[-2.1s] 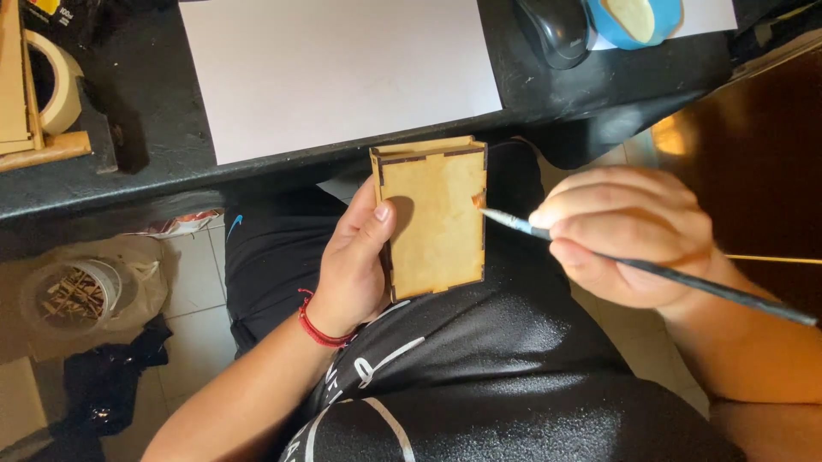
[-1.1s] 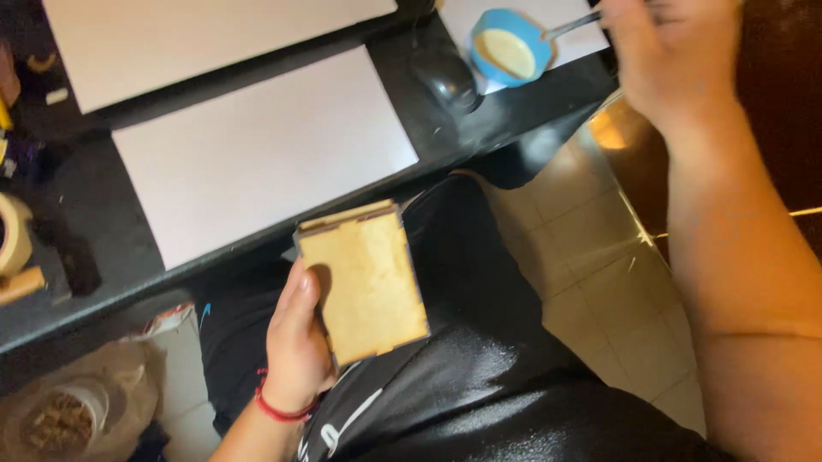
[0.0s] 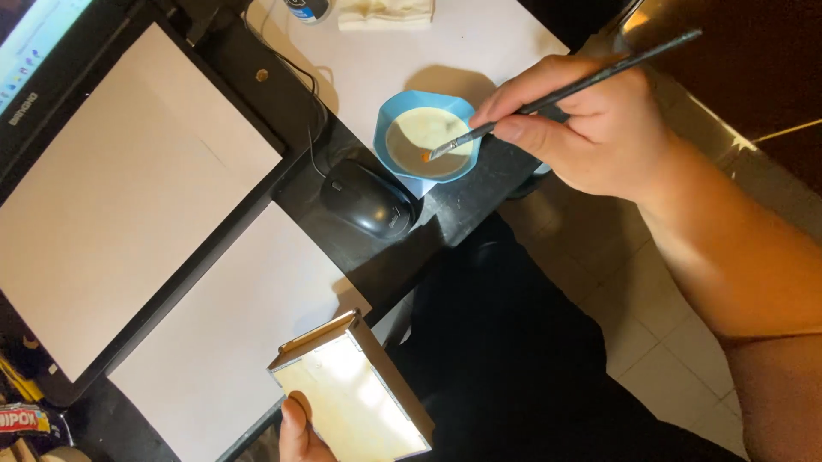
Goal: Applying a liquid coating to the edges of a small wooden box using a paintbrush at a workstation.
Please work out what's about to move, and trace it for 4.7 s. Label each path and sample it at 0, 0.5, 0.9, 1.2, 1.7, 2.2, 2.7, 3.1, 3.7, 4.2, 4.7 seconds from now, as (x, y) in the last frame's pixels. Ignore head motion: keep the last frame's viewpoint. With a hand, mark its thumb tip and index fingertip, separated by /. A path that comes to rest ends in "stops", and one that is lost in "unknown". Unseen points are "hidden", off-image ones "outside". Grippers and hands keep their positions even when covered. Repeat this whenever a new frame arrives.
small wooden box: (356, 395) (361, 375) (350, 391) (360, 390) (352, 410) outside outside outside outside outside outside
black-handled paintbrush: (559, 95) (544, 119) (542, 69) (561, 57) (479, 393) outside outside outside outside outside outside
left hand: (281, 323)/(333, 291) (295, 313)/(337, 287) (297, 361)/(337, 325) (292, 395)/(336, 348) (282, 429)/(319, 359) outside/(294, 411) outside/(279, 434) outside/(279, 445) outside/(272, 451) outside/(272, 446) outside/(275, 437)
right hand: (505, 100)/(501, 92) (535, 36)/(537, 38) (581, 15)/(581, 29) (586, 15)/(585, 37) (473, 397)/(477, 365) outside outside outside outside outside outside

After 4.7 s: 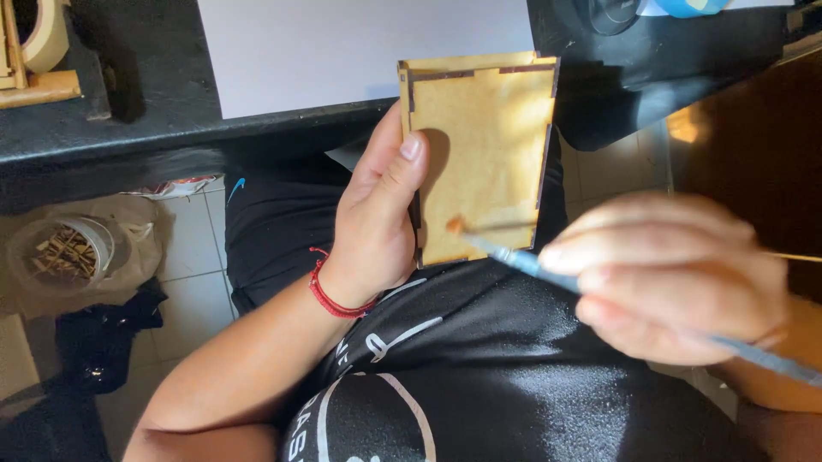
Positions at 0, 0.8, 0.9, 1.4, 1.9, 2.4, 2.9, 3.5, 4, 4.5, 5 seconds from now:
small wooden box: (479, 162) (467, 169) (469, 175) (471, 184) (477, 193) (485, 196) (484, 197) (484, 180) (475, 169) stops
black-handled paintbrush: (636, 305) (706, 264) (755, 212) (734, 268) (764, 237) (802, 218) (749, 266) (658, 334) (715, 273) (718, 276) (709, 277)
left hand: (417, 143)/(444, 85) (403, 144)/(438, 92) (405, 151)/(442, 96) (404, 163)/(444, 105) (412, 173)/(451, 112) (419, 188)/(451, 113) (426, 211)/(460, 124) (429, 198)/(450, 111) (421, 200)/(434, 106) (415, 195)/(432, 101) (413, 182)/(432, 101)
right hand: (581, 303)/(599, 280) (703, 278)/(706, 253) (821, 246)/(793, 220) (714, 260)/(701, 238) (794, 241)/(782, 209) outside (732, 271)/(746, 243) (616, 312)/(645, 288) (652, 276)/(678, 244) (699, 281)/(697, 255) (661, 283)/(688, 253)

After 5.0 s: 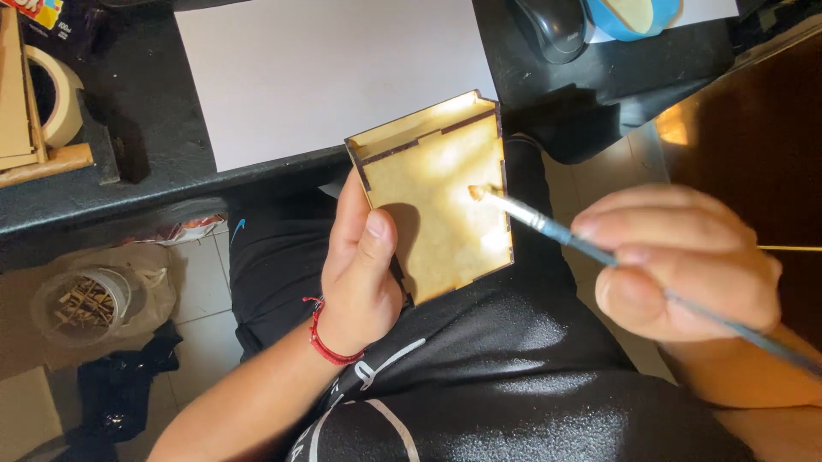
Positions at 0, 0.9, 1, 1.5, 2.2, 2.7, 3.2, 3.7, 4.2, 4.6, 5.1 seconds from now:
small wooden box: (434, 201) (437, 202) (435, 204) (432, 201) (447, 209) (455, 212) (427, 195) (430, 196) (447, 208) (443, 204) (428, 200)
black-handled paintbrush: (649, 282) (660, 322) (654, 324) (673, 284) (646, 280) (646, 245) (638, 223) (636, 207) (628, 191) (635, 217) (639, 332)
left hand: (377, 218)/(395, 144) (374, 189)/(406, 139) (372, 188)/(405, 143) (370, 190)/(397, 143) (399, 223)/(420, 153) (401, 232)/(428, 159) (371, 197)/(389, 143) (378, 226)/(389, 152) (397, 256)/(409, 169) (383, 226)/(404, 152) (371, 205)/(393, 147)
right hand: (609, 292)/(629, 262) (621, 331)/(635, 301) (603, 326)/(617, 304) (699, 309)/(675, 277) (604, 271)/(599, 257) (624, 232)/(624, 232) (616, 242)/(627, 204) (601, 221)/(607, 204) (593, 203)/(600, 197) (613, 229)/(615, 214) (580, 325)/(605, 306)

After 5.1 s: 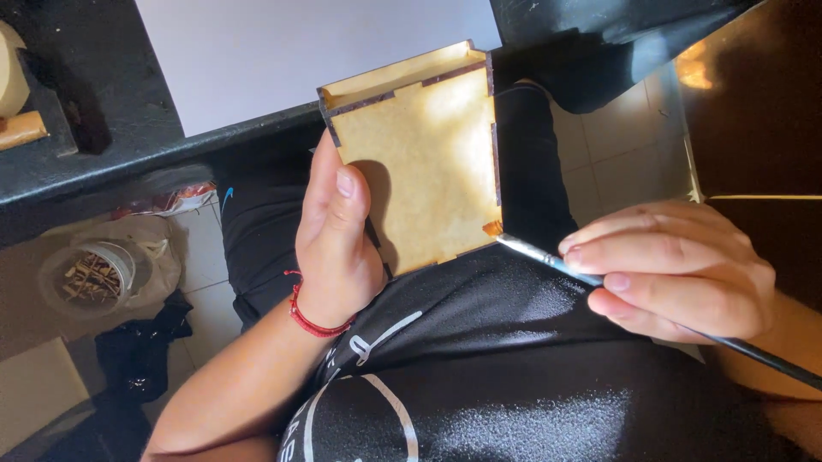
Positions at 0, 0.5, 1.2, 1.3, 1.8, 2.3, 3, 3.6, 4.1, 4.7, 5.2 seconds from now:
small wooden box: (415, 163) (416, 161) (436, 171) (428, 163) (430, 162) (426, 157) (421, 154) (415, 152) (412, 155) (429, 163) (459, 180)
black-handled paintbrush: (658, 308) (664, 258) (637, 323) (642, 276) (620, 325) (640, 286) (651, 241) (611, 323) (617, 295) (609, 328) (627, 264)
left hand: (346, 173)/(373, 100) (348, 169)/(372, 97) (367, 168)/(393, 98) (365, 166)/(390, 97) (361, 162)/(395, 101) (351, 150)/(385, 93) (346, 150)/(382, 91) (348, 155)/(377, 94) (345, 151)/(376, 94) (371, 168)/(394, 100) (399, 210)/(425, 119)
right hand: (590, 299)/(619, 280) (588, 266)/(627, 257) (552, 294)/(588, 280) (551, 291)/(576, 278) (530, 306)/(564, 286) (573, 288)/(588, 265) (627, 248)/(636, 221) (523, 282)/(553, 271) (550, 281)/(578, 262) (522, 301)/(548, 282) (548, 274)/(563, 250)

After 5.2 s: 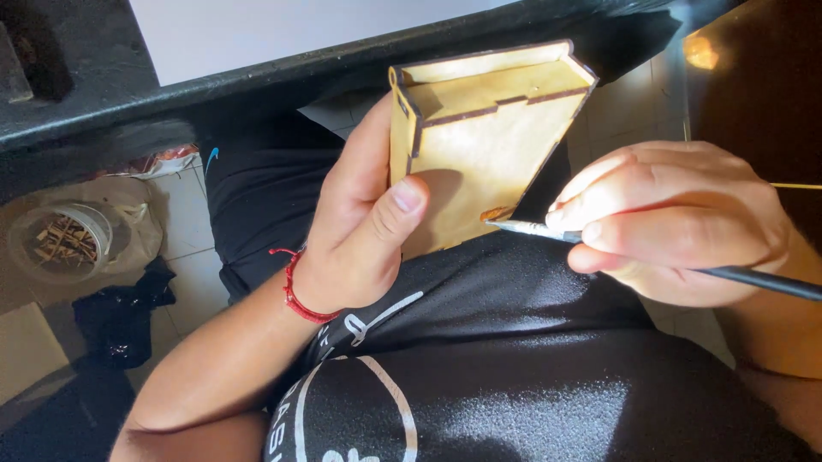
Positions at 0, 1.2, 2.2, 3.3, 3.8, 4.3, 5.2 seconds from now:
small wooden box: (479, 154) (440, 128) (373, 80) (364, 69) (359, 64) (367, 66) (354, 67)
black-handled paintbrush: (661, 258) (663, 278) (679, 302) (635, 327) (646, 265) (656, 270) (581, 290)
left hand: (410, 186)/(442, 80) (355, 115)/(399, 53) (262, 136)/(289, 51) (261, 142)/(266, 48) (272, 135)/(264, 44) (279, 128)/(270, 45) (265, 137)/(254, 48)
right hand: (568, 264)/(588, 239) (597, 312)/(614, 281) (616, 277)/(663, 259) (558, 285)/(588, 269) (580, 244)/(615, 223) (580, 228)/(617, 216) (514, 236)/(524, 239)

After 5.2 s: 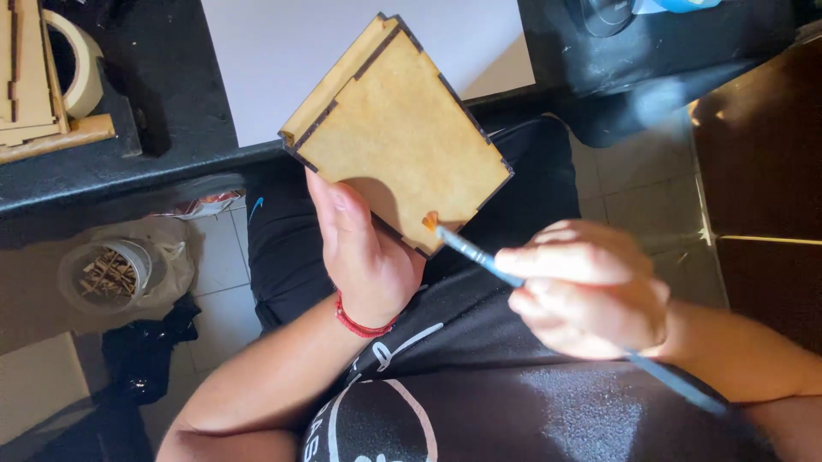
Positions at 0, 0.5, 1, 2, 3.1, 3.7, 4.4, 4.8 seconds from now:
small wooden box: (399, 139) (394, 139) (390, 137) (451, 166) (465, 195) (468, 195) (465, 176) (461, 175)
black-handled paintbrush: (584, 321) (589, 321) (612, 298) (679, 233) (662, 301) (671, 230) (618, 271) (640, 270)
left hand: (332, 189)/(326, 124) (343, 213)/(324, 126) (343, 203)/(327, 123) (382, 170)/(404, 120) (393, 192)/(425, 134) (406, 192)/(435, 133) (413, 161)/(425, 115) (405, 162)/(429, 120)
right hand: (525, 273)/(534, 276) (529, 249)/(543, 267) (536, 258)/(543, 251) (661, 230)/(678, 215) (595, 294)/(588, 251) (633, 227)/(628, 199) (566, 261)/(551, 238) (602, 265)/(609, 244)

